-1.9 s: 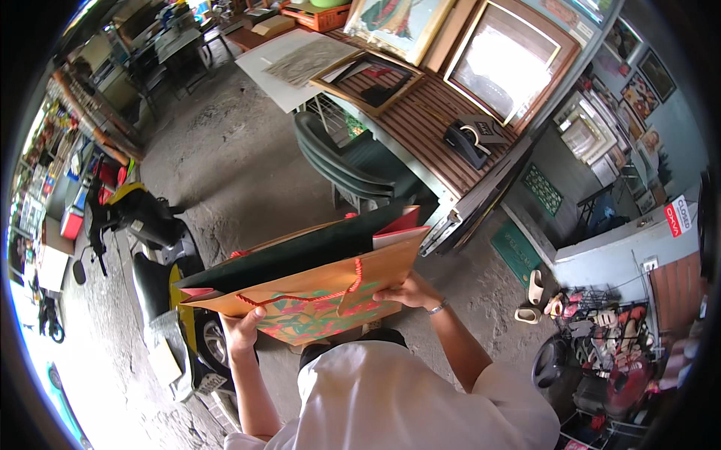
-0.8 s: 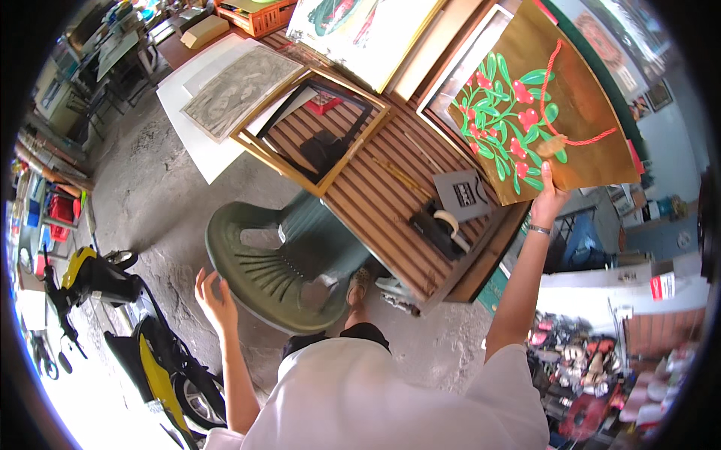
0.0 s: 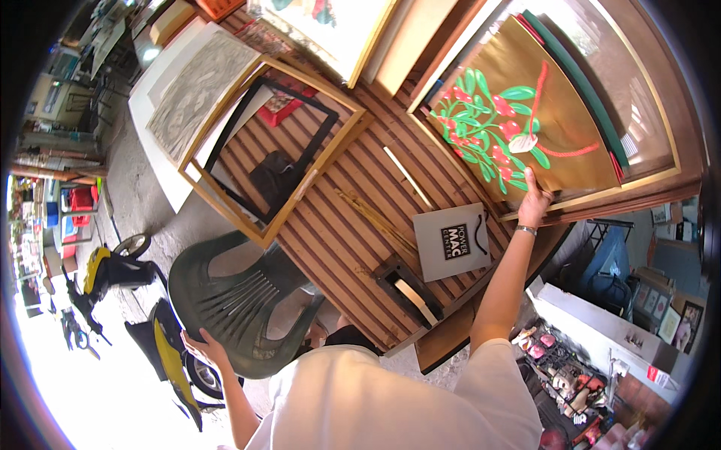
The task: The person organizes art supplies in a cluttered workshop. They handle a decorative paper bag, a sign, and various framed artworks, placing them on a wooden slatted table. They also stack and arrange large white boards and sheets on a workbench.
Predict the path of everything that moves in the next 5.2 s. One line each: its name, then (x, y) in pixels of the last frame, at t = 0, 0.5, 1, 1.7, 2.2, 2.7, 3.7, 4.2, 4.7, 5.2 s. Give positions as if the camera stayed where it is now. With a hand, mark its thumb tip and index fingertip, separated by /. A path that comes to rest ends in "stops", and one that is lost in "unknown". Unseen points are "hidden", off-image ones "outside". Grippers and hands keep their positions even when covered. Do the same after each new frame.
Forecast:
bundle of gift bags with gold floral front: (524, 112) (523, 120) (524, 131) (546, 134) (535, 134) (535, 144) hidden hidden hidden hidden
small grey Power Mac Center paper bag: (453, 241) (453, 241) (453, 241) (453, 242) (658, 236) (603, 96) hidden hidden hidden hidden
left hand: (198, 329)/(181, 331) (391, 200)/(373, 168) (444, 142)/(439, 148) (562, 107)/(585, 83) (542, 103)/(572, 84) (539, 118)/(571, 91) (251, 384)/(244, 381) (353, 418)/(360, 414) (326, 423)/(330, 418) (314, 434)/(317, 429)
right hand: (527, 169)/(533, 166) (478, 211)/(495, 202) (513, 216)/(530, 208) (470, 245)/(483, 244) (668, 287)/(680, 283) (628, 98)/(636, 83) (259, 338)/(260, 331) (233, 418)/(233, 413) (270, 337)/(275, 333) (229, 445)/(230, 443)

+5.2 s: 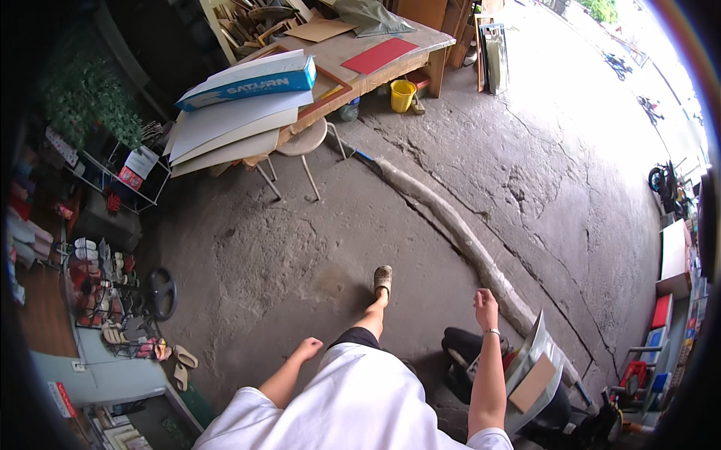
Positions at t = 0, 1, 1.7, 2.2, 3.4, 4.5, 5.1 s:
left hand: (323, 343)/(321, 345) (387, 175)/(385, 179) (431, 89)/(430, 95) (464, 68)/(462, 72) (443, 38)/(441, 41) (494, 88)/(493, 91) (503, 98)/(502, 99)
right hand: (477, 293)/(476, 293) (486, 210)/(488, 217) (491, 124)/(491, 130) (505, 104)/(505, 107) (455, 46)/(456, 48) (444, 52)/(443, 54) (462, 66)/(460, 68)

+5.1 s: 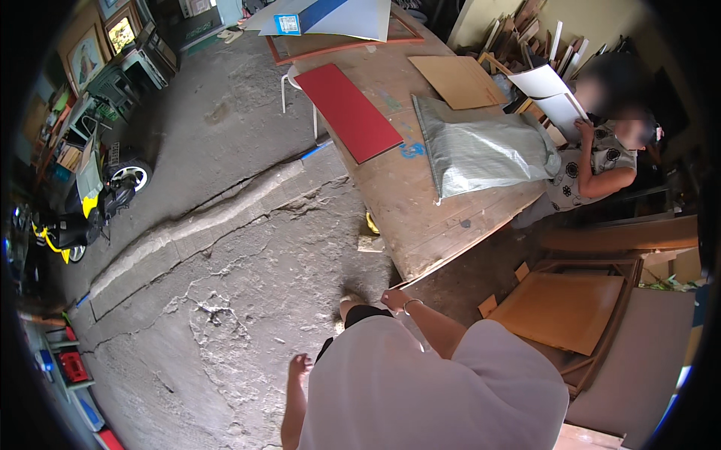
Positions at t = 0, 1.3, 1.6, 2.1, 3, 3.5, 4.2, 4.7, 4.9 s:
left hand: (303, 353)/(306, 353) (223, 244)/(226, 254) (178, 175)/(181, 180) (190, 153)/(193, 158) (122, 127)/(125, 129) (113, 145)/(115, 146) (73, 126)/(74, 128) (91, 94)/(90, 99) (92, 97)/(90, 100)
right hand: (379, 302)/(382, 302) (308, 172)/(314, 173) (264, 139)/(268, 142) (229, 85)/(232, 87) (162, 82)/(164, 83) (107, 66)/(109, 65) (107, 72)/(111, 67) (112, 73)/(115, 72) (114, 68)/(119, 68)

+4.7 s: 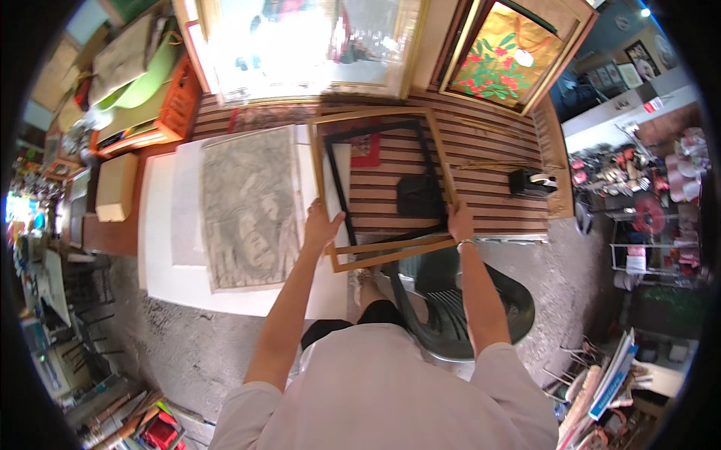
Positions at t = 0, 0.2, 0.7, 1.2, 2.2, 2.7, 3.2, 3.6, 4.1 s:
stack of empty gold and black picture frames: (385, 186) (383, 188) (379, 188) (374, 192) (374, 192) (368, 195) stops
bunch of thin gold molding strips: (491, 152) (491, 152) (490, 129) (485, 125) (488, 115) (480, 97) stops
left hand: (341, 213)/(315, 200) (337, 217)/(314, 205) (320, 225)/(309, 218) (315, 232)/(305, 223) stops
right hand: (449, 204)/(458, 206) (463, 193)/(471, 198) (471, 137)/(488, 139) (492, 138)/(492, 126) (496, 124)/(492, 117) (486, 102)/(483, 95) (491, 103)/(489, 94) (489, 103)/(490, 95) (491, 105)/(494, 104)

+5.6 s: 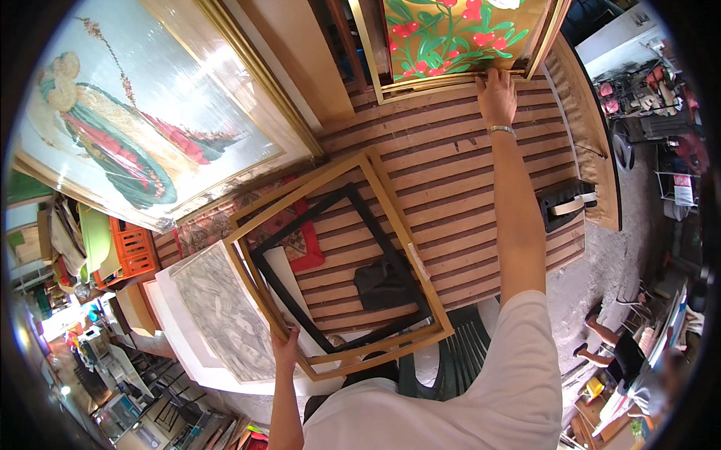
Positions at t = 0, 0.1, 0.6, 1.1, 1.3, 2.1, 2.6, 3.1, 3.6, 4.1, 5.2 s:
stack of empty gold and black picture frames: (339, 265) (339, 265) (340, 266) (329, 282) (333, 289) (360, 301) (381, 277) (454, 16) (442, 20) (451, 8) (442, 9)
left hand: (293, 328)/(283, 315) (294, 328)/(283, 315) (295, 327)/(282, 313) (292, 315)/(286, 307) (291, 315)/(291, 310) (295, 303)/(298, 292) (322, 283)/(309, 260) (379, 67)/(373, 47) (384, 97)/(349, 81) (378, 98)/(370, 97) (378, 181)/(369, 152)
right hand: (478, 77)/(491, 72) (479, 80)/(495, 77) (470, 87)/(496, 80) (406, 272)/(430, 252) (400, 268)/(429, 248) (411, 275)/(434, 243) (511, 217)/(534, 194) (537, 56)/(558, 46) (527, 61)/(536, 64) (519, 90)/(530, 88) (445, 99)/(502, 85)

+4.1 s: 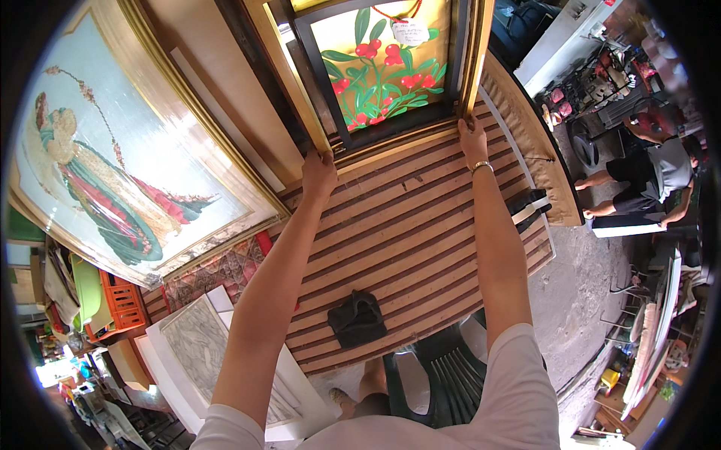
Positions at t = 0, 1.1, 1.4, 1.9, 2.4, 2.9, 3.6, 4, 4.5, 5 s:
stack of empty gold and black picture frames: (377, 62) (373, 62) (396, 72) stops
pencil portrait drawing: (208, 354) (208, 354) (208, 354) (208, 354) (208, 354) (208, 354) (208, 354) (208, 354) (228, 363) (232, 378)
left hand: (330, 153)/(323, 154) (340, 229)/(328, 203) (343, 230)/(329, 205) (319, 333)/(319, 321) (294, 406)/(296, 405) (270, 419)/(272, 414) (320, 399)/(323, 392) (345, 441)/(344, 435) (239, 414)/(232, 409) (224, 414)/(224, 402)
right hand: (459, 120)/(471, 116) (393, 144)/(444, 119) (407, 149)/(446, 132) (394, 299)/(399, 290) (351, 413)/(357, 395) (343, 440)/(350, 428) (392, 437)/(393, 435) (408, 438)/(407, 435) (349, 433)/(350, 419) (299, 399)/(309, 388)

